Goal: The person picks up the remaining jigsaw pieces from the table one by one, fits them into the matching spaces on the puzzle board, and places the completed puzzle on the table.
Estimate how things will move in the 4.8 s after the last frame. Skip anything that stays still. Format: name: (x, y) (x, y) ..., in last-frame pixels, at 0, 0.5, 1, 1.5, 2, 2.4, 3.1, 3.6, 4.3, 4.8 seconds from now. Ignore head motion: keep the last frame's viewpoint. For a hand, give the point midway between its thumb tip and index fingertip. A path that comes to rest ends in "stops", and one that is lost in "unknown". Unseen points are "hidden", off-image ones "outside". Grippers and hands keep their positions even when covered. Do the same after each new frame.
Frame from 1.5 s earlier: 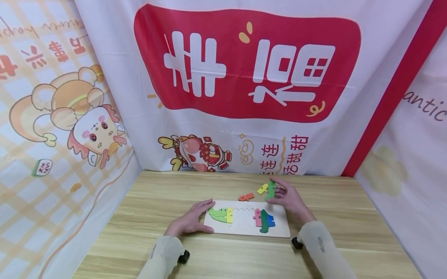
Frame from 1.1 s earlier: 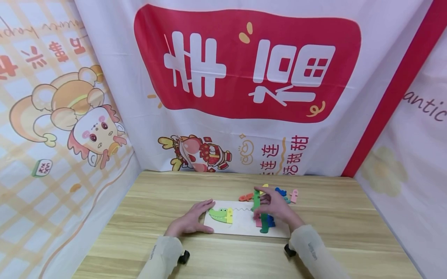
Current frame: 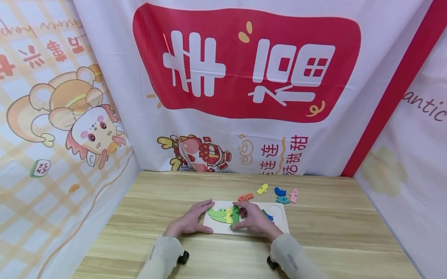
right hand: (229, 214) (227, 215) (227, 216) (227, 217) (227, 217) (227, 217) (236, 202) (242, 197) stops

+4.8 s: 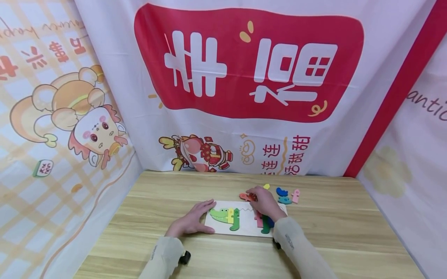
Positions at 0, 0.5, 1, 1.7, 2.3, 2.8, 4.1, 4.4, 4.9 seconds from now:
right hand: (244, 198) (250, 189) (257, 189) (257, 190) (257, 188) stops

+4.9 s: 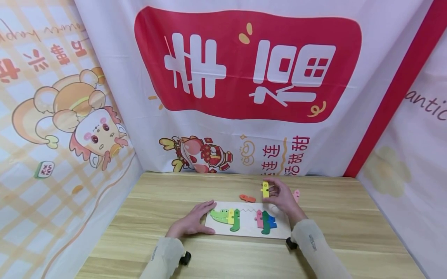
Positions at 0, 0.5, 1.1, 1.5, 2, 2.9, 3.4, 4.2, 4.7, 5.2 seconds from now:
yellow puzzle piece: (265, 190) (258, 195) (244, 211) (243, 216) stops
right hand: (260, 187) (252, 193) (238, 211) (236, 216) (235, 216) (235, 216) (236, 217) (241, 211) (250, 198) (246, 198)

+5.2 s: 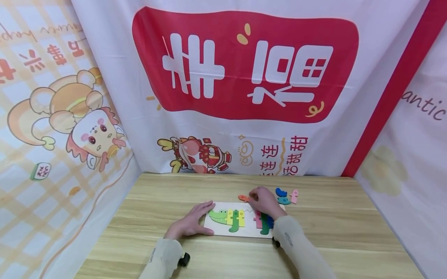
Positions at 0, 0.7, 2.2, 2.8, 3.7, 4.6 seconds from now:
orange puzzle piece: (245, 198) (246, 198) (254, 195) (249, 209) (247, 217) (247, 218)
right hand: (245, 198) (243, 198) (248, 195) (243, 209) (240, 216) (241, 217)

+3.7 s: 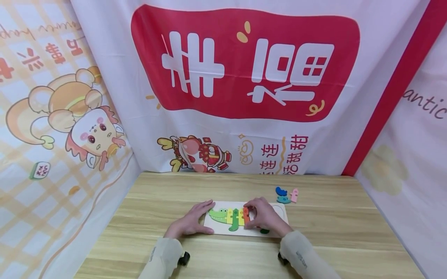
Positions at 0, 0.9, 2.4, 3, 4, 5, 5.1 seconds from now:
light pink puzzle piece: (294, 195) (294, 195) hidden (294, 196) (294, 194) (279, 199) (278, 199)
right hand: (240, 216) (241, 217) (270, 192) (287, 191) (288, 192) (273, 196) (272, 196)

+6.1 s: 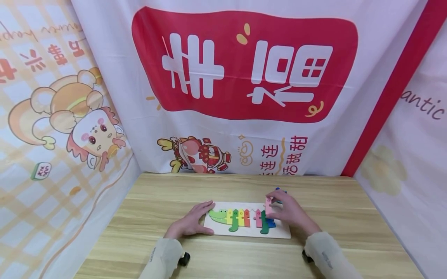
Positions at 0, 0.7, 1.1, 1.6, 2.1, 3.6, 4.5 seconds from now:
light pink puzzle piece: (269, 207) (254, 218) (253, 218) (253, 218) hidden (253, 218) (253, 218)
right hand: (262, 205) (247, 218) stops

